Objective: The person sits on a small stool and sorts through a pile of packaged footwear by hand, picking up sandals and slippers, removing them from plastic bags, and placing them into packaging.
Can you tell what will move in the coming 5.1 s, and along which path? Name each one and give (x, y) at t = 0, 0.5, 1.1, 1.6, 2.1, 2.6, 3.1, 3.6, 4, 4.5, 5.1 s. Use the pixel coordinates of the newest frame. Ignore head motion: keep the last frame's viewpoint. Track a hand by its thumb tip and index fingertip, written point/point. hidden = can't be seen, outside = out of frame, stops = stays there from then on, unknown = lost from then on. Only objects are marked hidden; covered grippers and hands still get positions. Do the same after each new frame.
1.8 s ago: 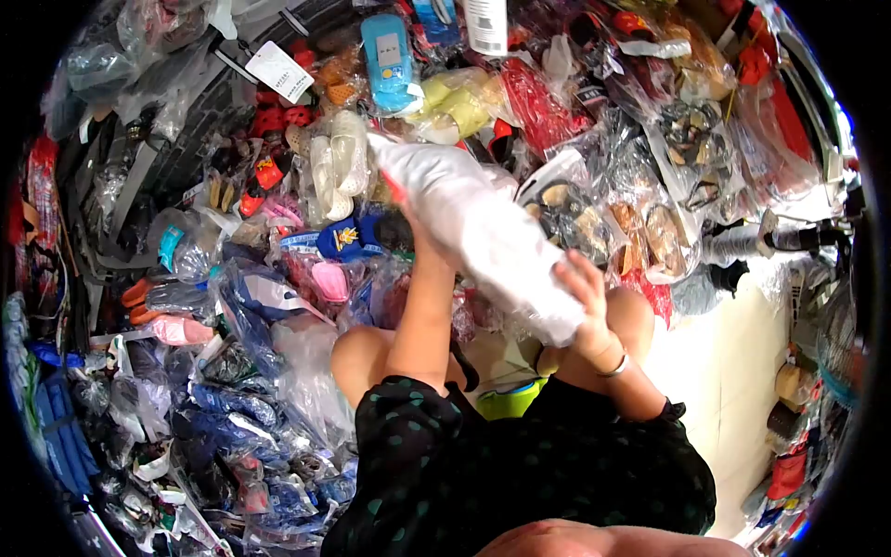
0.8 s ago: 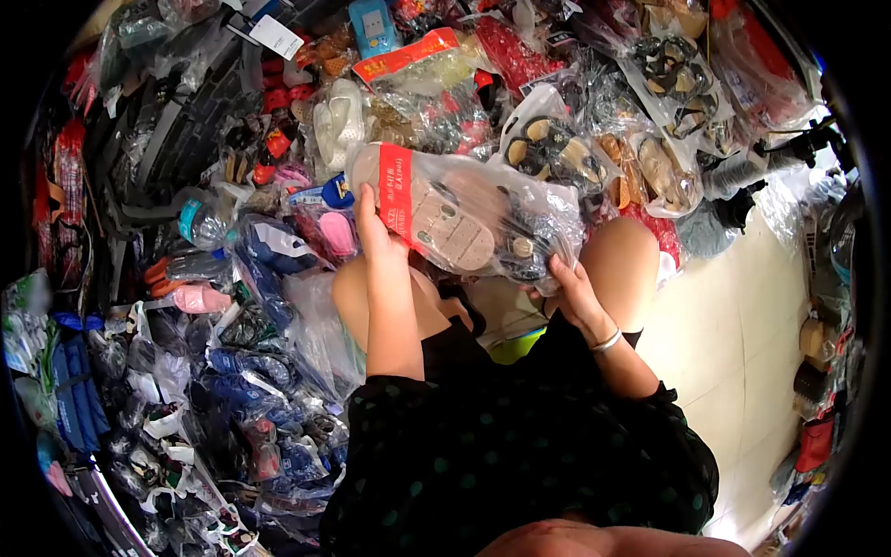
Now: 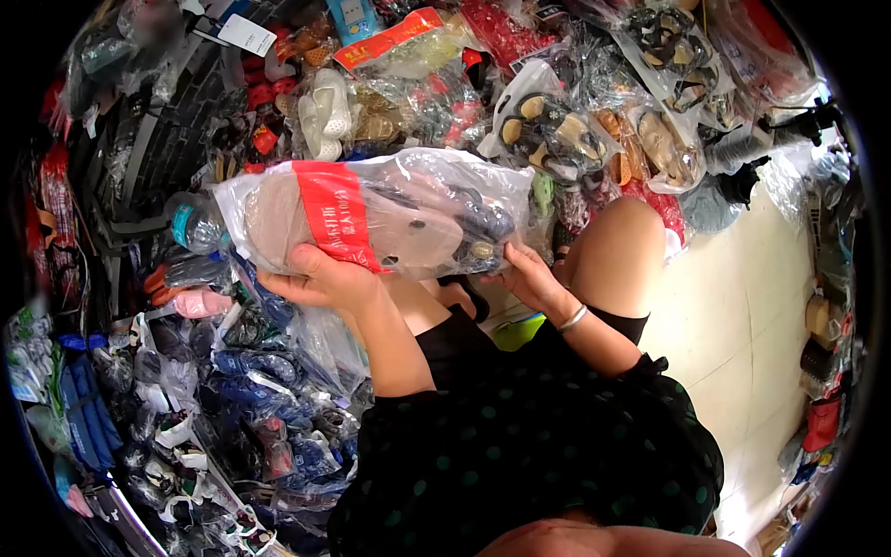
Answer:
black and beige sandals in red-banded bag: (379, 213) (390, 204) (395, 209) (407, 195) (426, 212) (400, 250) (432, 218) (471, 222) (465, 241) (467, 255) (490, 238)
left hand: (280, 241)/(265, 233) (267, 211)/(266, 208) (284, 212)/(270, 215) (303, 217)/(276, 221) (339, 204)/(324, 193) (357, 214)/(394, 186) (357, 211)/(353, 183) (422, 214)/(420, 212) (418, 229)/(420, 228) (447, 243)/(444, 237) (477, 236)/(483, 229)
right hand: (511, 246)/(487, 243) (504, 240)/(499, 212) (501, 250)/(504, 229) (526, 229)/(526, 209) (531, 234)/(527, 215) (494, 297)/(488, 242) (499, 238)/(500, 193) (540, 194)/(541, 151) (501, 214)/(502, 202) (499, 259)/(494, 234) (502, 241)/(500, 230)

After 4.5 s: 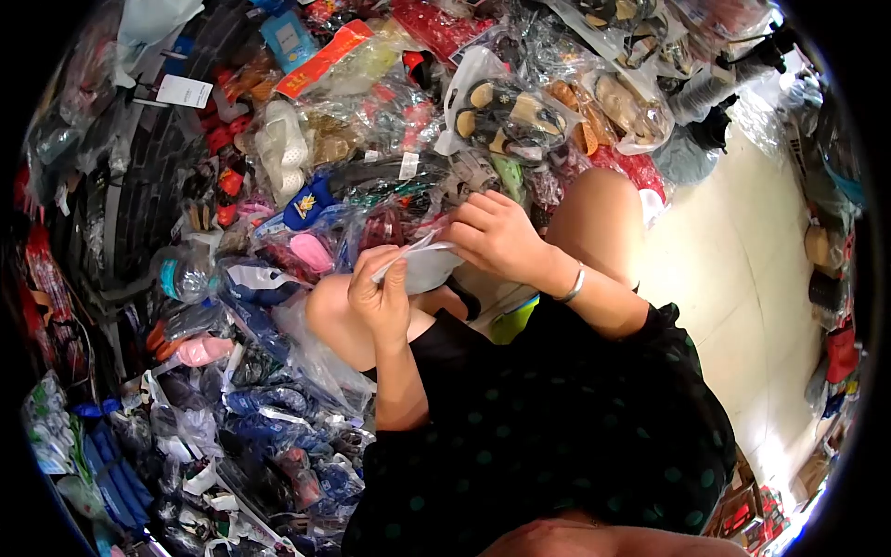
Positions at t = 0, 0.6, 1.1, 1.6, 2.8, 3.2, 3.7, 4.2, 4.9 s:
black and beige sandals in red-banded bag: (425, 262) (448, 240) (441, 230) (375, 245) (351, 229) (349, 219) (356, 229) (375, 235) (432, 231)
left hand: (402, 255)/(398, 249) (433, 241)/(438, 232) (445, 243)/(415, 224) (280, 225)/(284, 195) unknown
right hand: (459, 259)/(447, 236) (462, 240)/(458, 228) (482, 221)/(470, 210) (487, 257)/(477, 228) (489, 251)/(469, 237) (484, 246)/(463, 237) (469, 265)/(457, 242) (448, 256)/(446, 212) (482, 201)/(475, 189)

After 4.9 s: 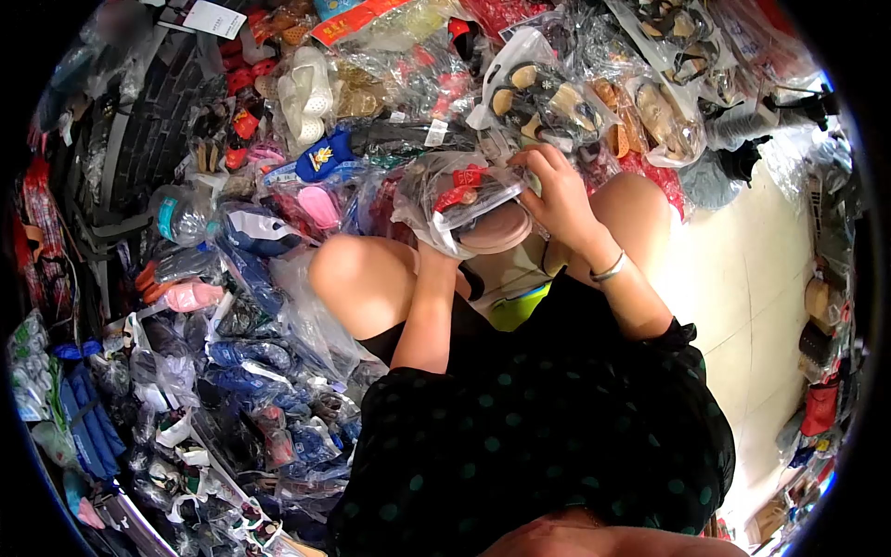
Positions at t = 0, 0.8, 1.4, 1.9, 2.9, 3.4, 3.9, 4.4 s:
black and beige sandals in red-banded bag: (462, 203) (463, 197) (487, 190) (449, 203) (489, 230) (510, 180) (378, 30) hidden
green slippers in clear bag: (406, 136) (406, 136) (406, 136) (406, 136) (406, 136) (406, 136) (406, 136) (418, 120)
left hand: (436, 187)/(457, 171) (445, 193)/(474, 181) (425, 207)/(426, 200) (368, 205)/(357, 192) (441, 236)/(437, 230) (488, 212)/(516, 209) (371, 51)/(385, 46) (386, 107)/(381, 107)
right hand: (524, 183)/(520, 169) (534, 200)/(530, 178) (544, 178)/(549, 168) (517, 187)/(524, 167) (541, 188)/(549, 187) (515, 206)/(521, 206) (599, 115)/(605, 108) (568, 116)/(569, 109)

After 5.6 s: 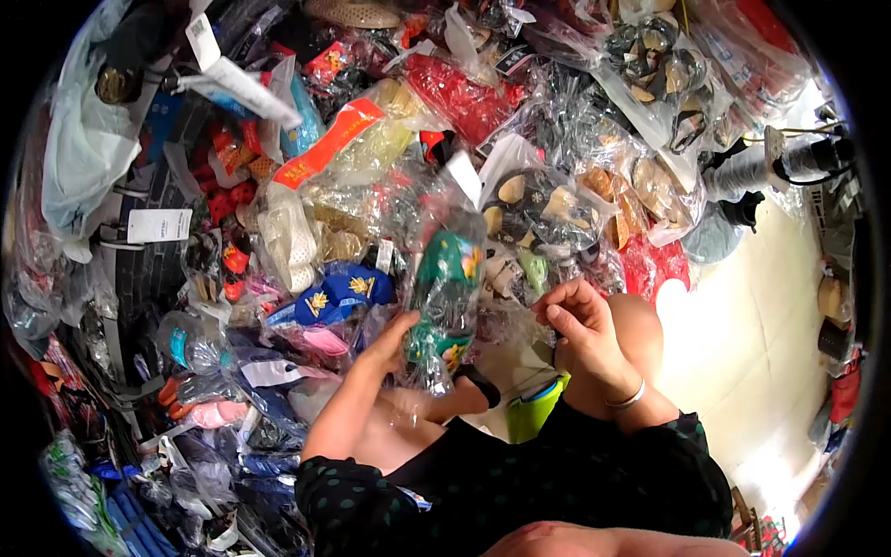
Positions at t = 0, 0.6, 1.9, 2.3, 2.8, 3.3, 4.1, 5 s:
clear plastic bag with orange header: (345, 156) (345, 156) (400, 270) (395, 242) stops
yellow slippers in clear bag: (373, 139) (373, 139) (373, 139) (378, 128) (320, 134) (357, 7) stops
dark red shoes in clear bag: (459, 95) (459, 95) (459, 95) (459, 95) (459, 95) (462, 111) (421, 153) (444, 94)
left hand: (415, 308)/(428, 306) (455, 89)/(444, 94) (374, 212)/(369, 216) (360, 152)/(364, 154) (299, 196)/(309, 172) (433, 61)/(423, 67) (418, 181)/(430, 170) (503, 188)/(487, 166)
right hand: (550, 310)/(548, 304) (575, 306)/(572, 299) (559, 312)/(557, 303) (560, 313)/(559, 307) (566, 316)/(563, 308) (572, 309)/(570, 303) (580, 299)/(578, 293) (585, 290)/(580, 284)

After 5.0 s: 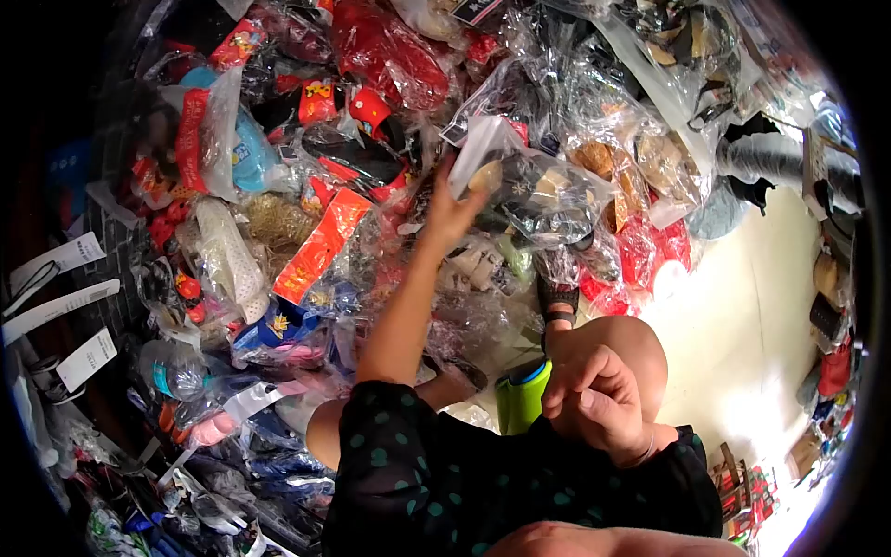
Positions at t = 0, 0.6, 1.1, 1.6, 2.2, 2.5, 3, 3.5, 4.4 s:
black and tan sandals in white-edged bag: (536, 191) (479, 232) (725, 53) hidden hidden hidden hidden hidden hidden
maroon shoes in clear bag: (592, 258) (592, 258) (592, 258) (592, 258) (578, 222) (596, 262) (365, 87) (354, 113) (354, 113)
maroon shoes in clear bag: hidden hidden (557, 259) (557, 259) (557, 259) (557, 259) (557, 259) (554, 248) (596, 278)
left hand: (474, 180)/(451, 148) (407, 220)/(395, 192) (672, 31)/(670, 25) (532, 197)/(507, 171) (443, 334)/(425, 316) (441, 331)/(426, 314) (435, 324)/(421, 307) (401, 301)/(390, 287) (473, 280)/(448, 261)
right hand: (584, 397)/(579, 388) (585, 417)/(581, 409) (606, 429)/(598, 423) (669, 414)/(666, 406) (585, 267)/(612, 247) (628, 303)/(633, 282) (473, 168)/(485, 100) (544, 247)/(548, 227) (620, 310)/(624, 273)

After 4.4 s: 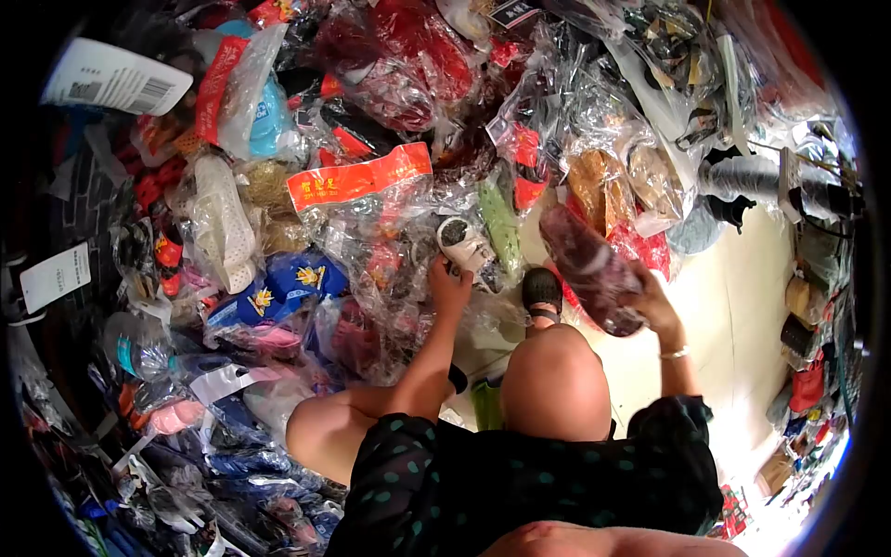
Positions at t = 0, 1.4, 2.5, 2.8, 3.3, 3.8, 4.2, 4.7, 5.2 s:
maroon shoes in clear bag: (592, 269) (433, 57) stops
black shoes in red-labeled bag: (528, 191) (524, 186) outside stops
bright red slippers in clear bag: (620, 265) (620, 265) (598, 249) (598, 248) (595, 298) (373, 118) (312, 87) (320, 90) (320, 90)
bright red slippers in clear bag: (586, 302) (586, 302) (586, 302) (586, 302) (583, 299) (580, 296) (578, 294) (574, 305) (485, 194)
left hand: (466, 272)/(443, 252) (521, 274)/(500, 224) (451, 93)/(475, 56) (366, 86)/(356, 57) (451, 266)/(439, 239) (342, 142)/(336, 125) (298, 98)/(295, 92) (345, 185)/(316, 172) (524, 255)/(484, 214)
right hand: (616, 298)/(617, 266) (547, 221)/(547, 196) (608, 274)/(636, 263) (611, 261)/(632, 261) (632, 313)/(635, 300) (494, 215)/(481, 173) (580, 289)/(590, 270) (581, 315)/(598, 300) (540, 231)/(537, 193)

